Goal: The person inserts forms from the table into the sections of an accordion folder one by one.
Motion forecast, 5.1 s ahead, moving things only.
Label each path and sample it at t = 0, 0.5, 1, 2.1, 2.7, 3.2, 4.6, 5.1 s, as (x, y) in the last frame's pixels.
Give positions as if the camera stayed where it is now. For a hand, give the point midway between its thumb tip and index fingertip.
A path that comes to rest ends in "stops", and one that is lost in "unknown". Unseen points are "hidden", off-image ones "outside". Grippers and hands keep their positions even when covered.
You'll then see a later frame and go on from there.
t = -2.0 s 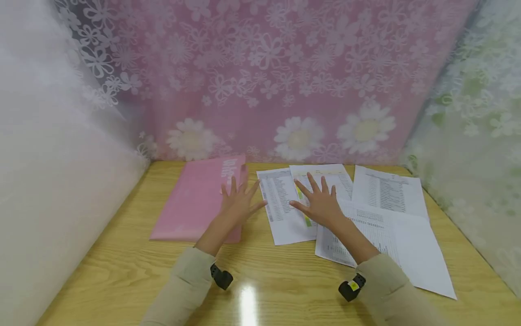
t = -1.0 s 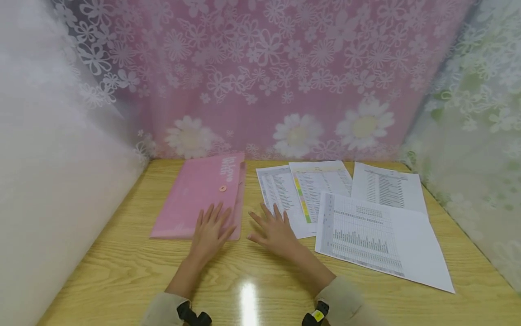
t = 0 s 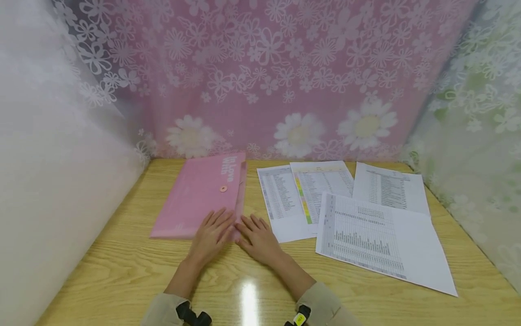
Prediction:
pink accordion folder: (202, 197) (202, 196) (202, 196) (207, 199) (210, 199) (210, 196) (212, 193) (211, 192)
left hand: (239, 222) (236, 221) (233, 222) (219, 196) (212, 190) (201, 181) (197, 175) (198, 175)

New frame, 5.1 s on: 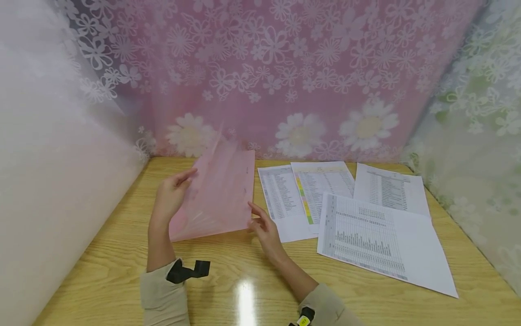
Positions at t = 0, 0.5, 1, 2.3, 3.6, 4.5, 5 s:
printed form with gray-edged table and blank lower half: (386, 238) (386, 238) (386, 238) (379, 240) (359, 230) (336, 211) (323, 202)
right hand: (254, 211) (273, 205) (323, 199) (380, 209) (381, 213) (368, 205) (354, 194)

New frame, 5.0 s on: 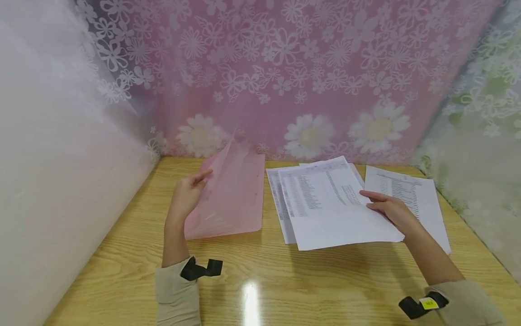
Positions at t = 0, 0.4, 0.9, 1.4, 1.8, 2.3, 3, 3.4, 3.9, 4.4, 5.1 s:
printed form with gray-edged table and blank lower half: (334, 203) (322, 189) (302, 178) (288, 172) (277, 171) (266, 167) (253, 172) (248, 174) stops
left hand: (215, 175) (216, 175) (218, 175) (220, 175) (222, 175) stops
right hand: (365, 195) (358, 183) (341, 170) (325, 162) (313, 158) (303, 153) (285, 160) (278, 163) (269, 166) (263, 169) (264, 168)

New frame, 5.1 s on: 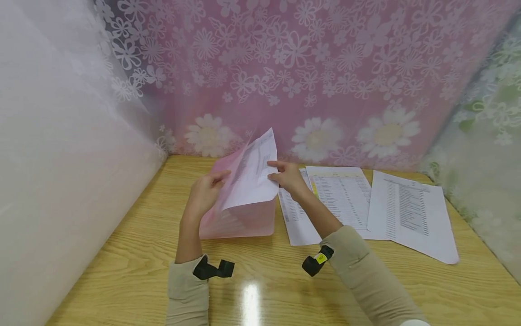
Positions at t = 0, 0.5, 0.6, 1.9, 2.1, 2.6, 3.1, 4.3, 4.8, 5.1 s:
printed form with gray-edged table and blank lower half: (253, 175) (246, 178) (245, 179) (247, 177) (246, 179) (241, 180) stops
right hand: (272, 169) (261, 173) (259, 174) (258, 179) (254, 182) (243, 188) (248, 182) (254, 183) (286, 175) (316, 177)

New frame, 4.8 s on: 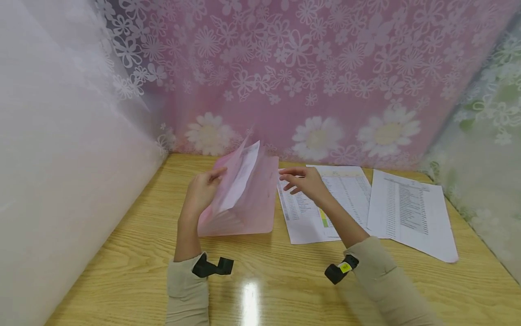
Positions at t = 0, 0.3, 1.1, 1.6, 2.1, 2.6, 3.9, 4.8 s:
right hand: (287, 174) (317, 176) (386, 194) (417, 210) (450, 231) (450, 239) (453, 227) (428, 228)

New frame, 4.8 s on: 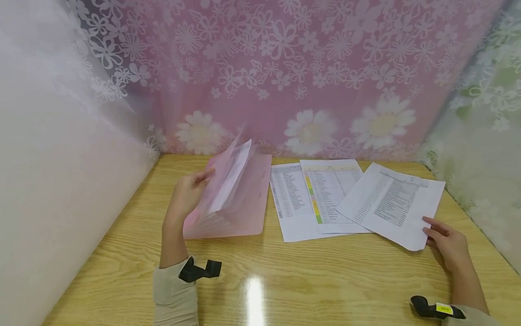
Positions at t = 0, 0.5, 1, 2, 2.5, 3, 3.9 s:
printed form with a long central list: (393, 203) (398, 197) (377, 193) (340, 188) (323, 180) (308, 171) (282, 172)
right hand: (424, 221) (427, 220) (409, 213) (377, 204) (363, 194) (347, 186) (323, 183)

